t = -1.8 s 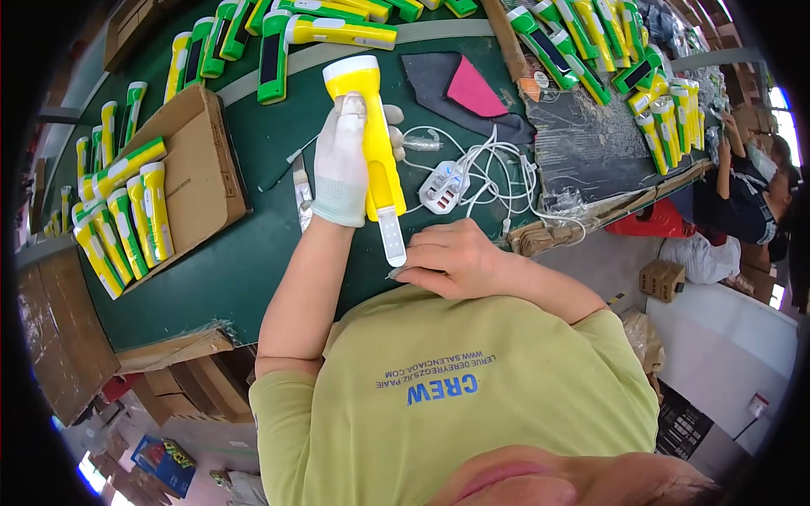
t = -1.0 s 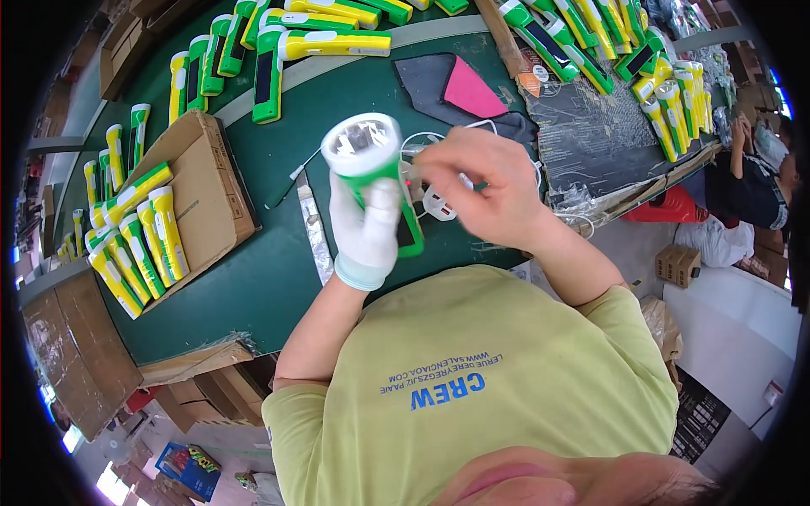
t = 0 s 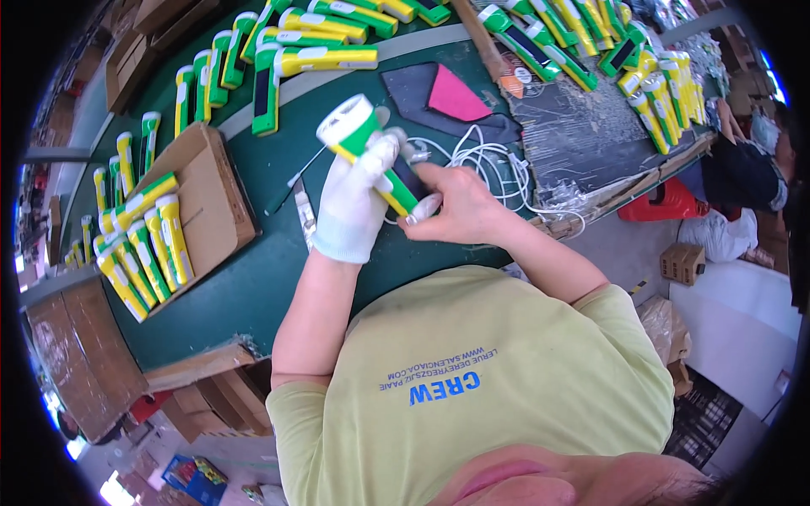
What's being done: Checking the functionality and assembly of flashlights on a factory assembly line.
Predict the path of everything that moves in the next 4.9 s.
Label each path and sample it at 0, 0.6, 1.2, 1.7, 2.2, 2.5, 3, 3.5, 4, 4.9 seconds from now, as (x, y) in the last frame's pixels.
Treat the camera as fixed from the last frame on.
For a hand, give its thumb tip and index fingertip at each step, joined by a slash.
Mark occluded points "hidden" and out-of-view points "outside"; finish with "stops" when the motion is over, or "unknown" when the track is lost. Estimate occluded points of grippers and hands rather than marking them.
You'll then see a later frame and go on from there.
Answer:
green and yellow flashlight: (381, 159) outside (543, 8) (543, 8) (543, 8) (543, 8) hidden hidden hidden hidden
green and yellow flashlight: (265, 89) (265, 89) (259, 97) (376, 161) (421, 149) (336, 155) (349, 147) (354, 140) (372, 178) (476, 38)
white charging cable: (424, 209) (566, 24) (550, 86) (465, 90) (451, 122) (459, 129) (416, 182) (376, 234) (393, 143) hidden
left hand: (383, 143)/(381, 118) (353, 123)/(346, 105) (242, 112)/(269, 102) (330, 195)/(338, 147) (411, 168)/(393, 119) (317, 121)/(342, 120) (351, 117)/(356, 110) (329, 104)/(365, 102) (321, 134)/(386, 131) (376, 158)/(361, 115)
right hand: (408, 224)/(421, 192) (566, 23)/(583, 7) (548, 89)/(552, 76) (443, 98)/(415, 94) (439, 130)/(432, 101) (479, 122)/(455, 120) (391, 181)/(379, 176) (396, 230)/(379, 222) (407, 142)/(394, 135) (513, 108)/(509, 79)

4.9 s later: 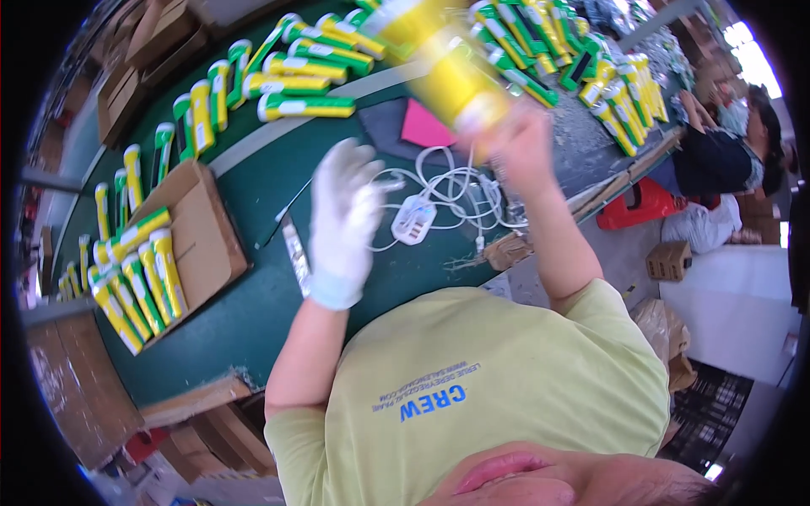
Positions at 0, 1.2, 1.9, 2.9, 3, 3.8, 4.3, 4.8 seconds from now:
green and yellow flashlight: (445, 70) (485, 43) stops
green and yellow flashlight: hidden (348, 180) (398, 141) (342, 176) (338, 180) (361, 210) (314, 209) (354, 200)
white charging cable: hidden (477, 130) (455, 139) (381, 279) (382, 300) (384, 205) (468, 189) (397, 205)
left hand: (362, 182)/(347, 145) (311, 204)/(308, 160) (381, 165)/(377, 144) (337, 144)/(354, 137) (330, 145)/(352, 143) (359, 201)/(362, 179) (260, 177)/(314, 164) (326, 154)/(351, 147)
right hand: (482, 130)/(477, 104) (446, 131)/(443, 111) (431, 152)/(428, 120) (396, 283)/(386, 281) (397, 290)/(382, 285) (395, 205)/(388, 198) (460, 199)/(471, 178) (389, 215)/(376, 232)

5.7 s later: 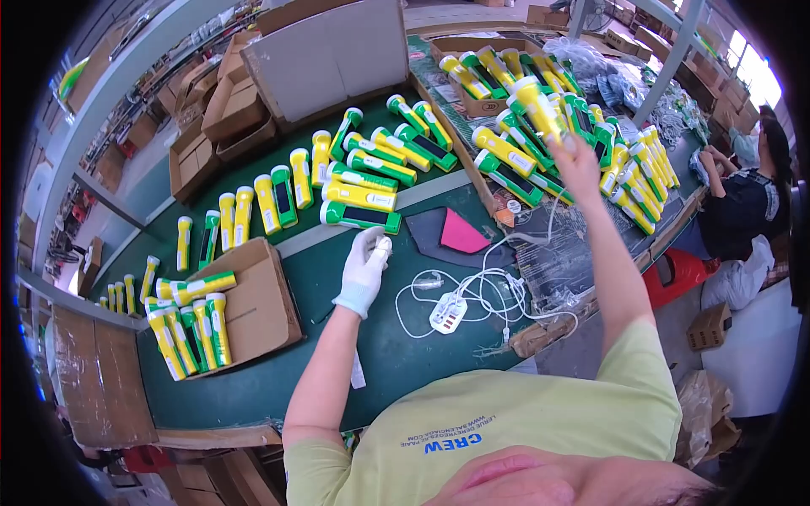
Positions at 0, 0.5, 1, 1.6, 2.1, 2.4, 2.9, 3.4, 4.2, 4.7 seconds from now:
green and yellow flashlight: (359, 218) (361, 223) (396, 263) (421, 276) (378, 296) (389, 288) (372, 280) (402, 307) (385, 290) (510, 128)
white charging cable: (566, 142) (557, 128) (505, 235) (480, 257) (446, 286) (434, 319) (412, 374) (417, 283) (444, 298) (525, 160)
left hand: (387, 240)/(380, 228) (354, 235)/(358, 211) (390, 293)/(365, 260) (401, 291)/(389, 260) (365, 273)/(384, 274) (384, 270)/(389, 267) (363, 256)/(381, 254) (371, 272)/(412, 270) (375, 273)/(382, 261) (390, 262)/(381, 244)
right hand: (551, 148)/(563, 140) (555, 129)/(560, 122) (471, 234)/(462, 223) (440, 274)/(441, 246) (445, 296)/(436, 289) (418, 307)/(407, 303) (423, 364)/(411, 364) (424, 281)/(416, 278) (435, 317)/(438, 277) (520, 165)/(535, 148)

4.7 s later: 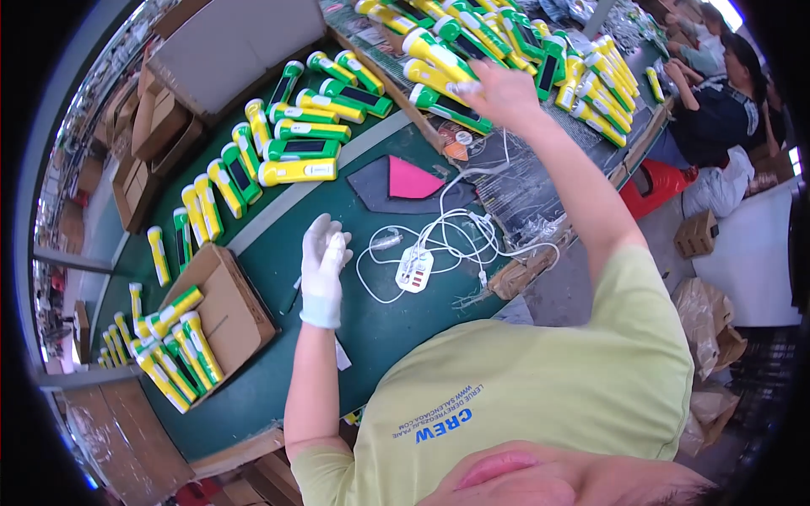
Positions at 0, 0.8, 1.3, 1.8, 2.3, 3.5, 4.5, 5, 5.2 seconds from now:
green and yellow flashlight: (297, 171) (298, 196) (349, 238) (331, 264) (316, 265) (336, 290) (283, 319) (488, 72) (513, 17)
white charging cable: (466, 87) (466, 187) (410, 194) (393, 238) hidden (369, 254) (428, 235) (493, 114) (500, 42)
left hand: (337, 234)/(326, 216) (280, 219)/(274, 204) (365, 253)/(323, 220) (316, 238)/(339, 231) (338, 238)/(334, 217) (314, 252)/(371, 240) (373, 281)/(354, 256) (215, 303)/(200, 289) (181, 354)/(161, 346)
right hand: (461, 94)/(475, 72) (451, 196)/(452, 187) (392, 214)/(385, 197) (402, 242)/(394, 232) (391, 305)/(382, 305) (378, 253)/(369, 249) (411, 260)/(409, 228) (474, 124)/(490, 101) (491, 46)/(517, 42)

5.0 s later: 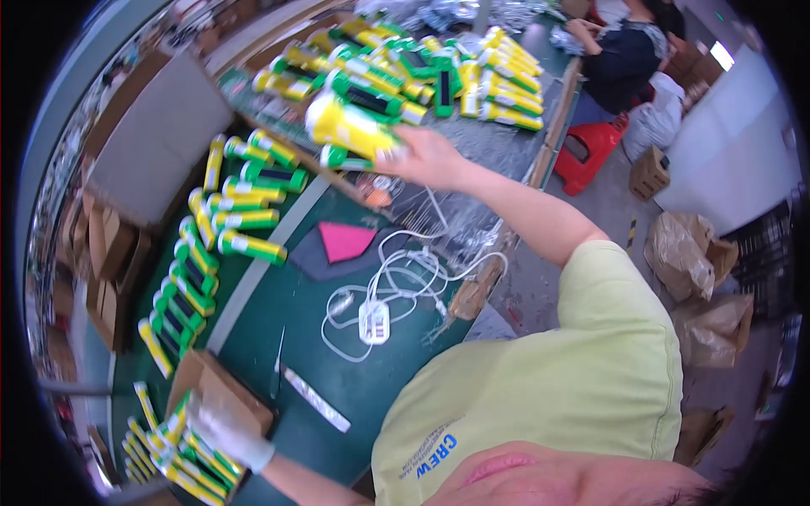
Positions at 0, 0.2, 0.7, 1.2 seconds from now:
green and yellow flashlight: (357, 130) (381, 55) (427, 58) (427, 58)
white charging cable: (394, 154) (384, 78) (363, 215) (325, 286)
left hand: (214, 403)/(196, 394) (201, 456)/(181, 454) (234, 439)/(196, 436) (298, 367)/(273, 337)
right hand: (378, 171)/(388, 142) (376, 86)/(401, 71) (365, 221)/(363, 202) (317, 304)/(307, 288)

